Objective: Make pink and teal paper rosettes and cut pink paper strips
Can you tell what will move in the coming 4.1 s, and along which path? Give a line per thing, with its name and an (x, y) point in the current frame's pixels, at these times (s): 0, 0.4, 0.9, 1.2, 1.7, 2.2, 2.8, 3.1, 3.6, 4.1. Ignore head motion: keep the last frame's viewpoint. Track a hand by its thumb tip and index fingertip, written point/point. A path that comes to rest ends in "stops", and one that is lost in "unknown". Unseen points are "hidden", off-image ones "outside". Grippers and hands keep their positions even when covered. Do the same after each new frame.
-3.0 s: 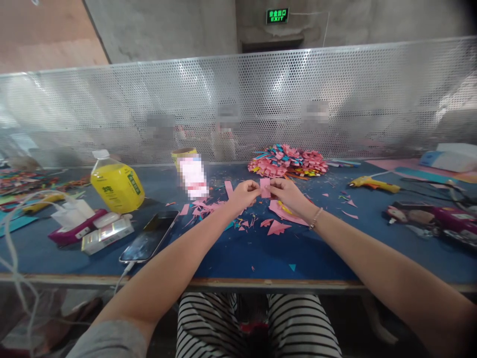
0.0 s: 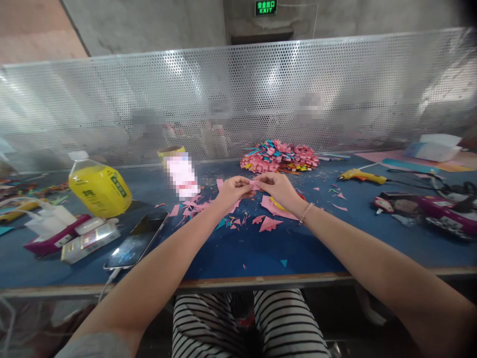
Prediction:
left hand: (254, 186)/(251, 184) (256, 187)/(252, 185) (258, 187)/(253, 188) (256, 184)/(252, 186) (252, 183)/(249, 185) (253, 184)/(254, 182) (248, 178)/(248, 179) (248, 174)/(251, 182) (252, 183)/(256, 188) (255, 191)/(255, 183)

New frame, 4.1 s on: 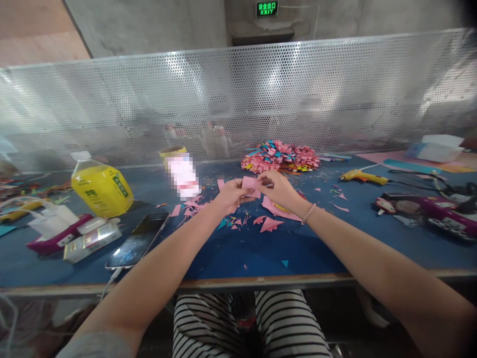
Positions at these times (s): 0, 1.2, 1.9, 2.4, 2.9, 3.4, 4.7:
small pink paper square: (250, 185) (253, 184) (255, 180) (251, 180) (254, 178) stops
left hand: (256, 191)/(256, 184) (251, 184)/(251, 183) (250, 188)/(252, 182) (256, 186)/(251, 182) (254, 182)/(248, 184) stops
right hand: (260, 186)/(259, 184) (267, 184)/(256, 174) (266, 182)/(260, 180) (258, 181)/(257, 182) (258, 180)/(259, 181) (257, 184)/(253, 178) (257, 180)/(261, 183)

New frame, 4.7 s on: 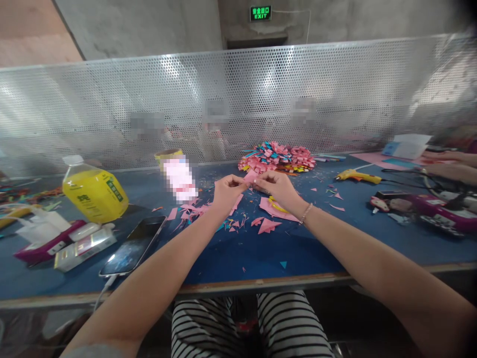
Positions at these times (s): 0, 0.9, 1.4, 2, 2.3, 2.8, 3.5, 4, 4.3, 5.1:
right hand: (254, 182)/(258, 184) (254, 180)/(255, 175) (257, 180)/(258, 182) (259, 179)/(260, 182) (258, 179)/(260, 182) (259, 178)/(260, 182) (260, 178)/(260, 180) (253, 183)/(256, 184) (251, 187)/(265, 190) (259, 187)/(260, 186)

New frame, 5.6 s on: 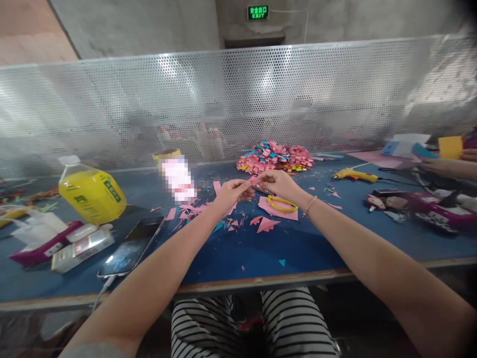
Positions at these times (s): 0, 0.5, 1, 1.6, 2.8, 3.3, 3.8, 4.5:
left hand: (253, 183)/(253, 186) (252, 182)/(248, 189) (247, 184)/(248, 185) (250, 184)/(250, 177) (250, 184)/(251, 184) (250, 182)/(249, 178) (253, 184)/(251, 183) (252, 185)/(252, 188)
right hand: (258, 186)/(257, 185) (252, 190)/(252, 176) (258, 187)/(254, 179) (261, 182)/(254, 181) (252, 188)/(258, 187) (255, 186)/(256, 181) (257, 186)/(254, 178) (256, 183)/(257, 186)

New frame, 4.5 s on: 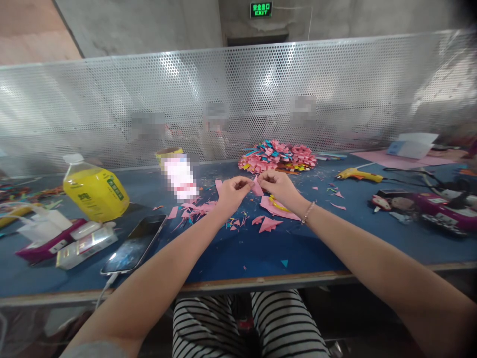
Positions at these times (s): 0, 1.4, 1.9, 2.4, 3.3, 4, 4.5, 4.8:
small pink paper square: (256, 186) (255, 192) (254, 186) (249, 178) (256, 182) stops
left hand: (254, 185)/(254, 188) (253, 187)/(253, 193) (251, 182)/(246, 189) (253, 181)/(248, 185) (256, 184)/(255, 184) (255, 181)/(255, 178) stops
right hand: (258, 182)/(259, 186) (258, 181)/(263, 191) (256, 182)/(256, 187) (261, 182)/(253, 174) (258, 182)/(255, 183) stops

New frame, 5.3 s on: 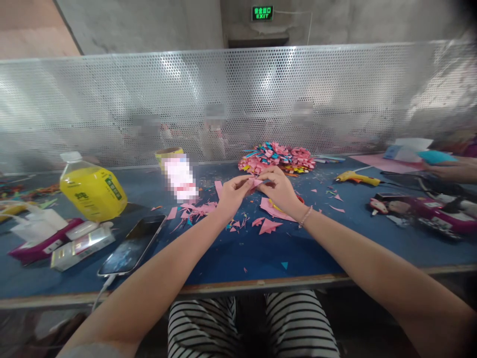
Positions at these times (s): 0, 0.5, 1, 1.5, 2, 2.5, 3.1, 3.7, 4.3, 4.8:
left hand: (254, 181)/(255, 178) (254, 180)/(257, 178) (253, 180)/(256, 176) (253, 182)/(256, 176) (258, 184)/(260, 177) (255, 181)/(257, 177) (255, 183)/(255, 185) (254, 186)/(251, 189) (254, 187)/(254, 190) (250, 183)/(253, 184)

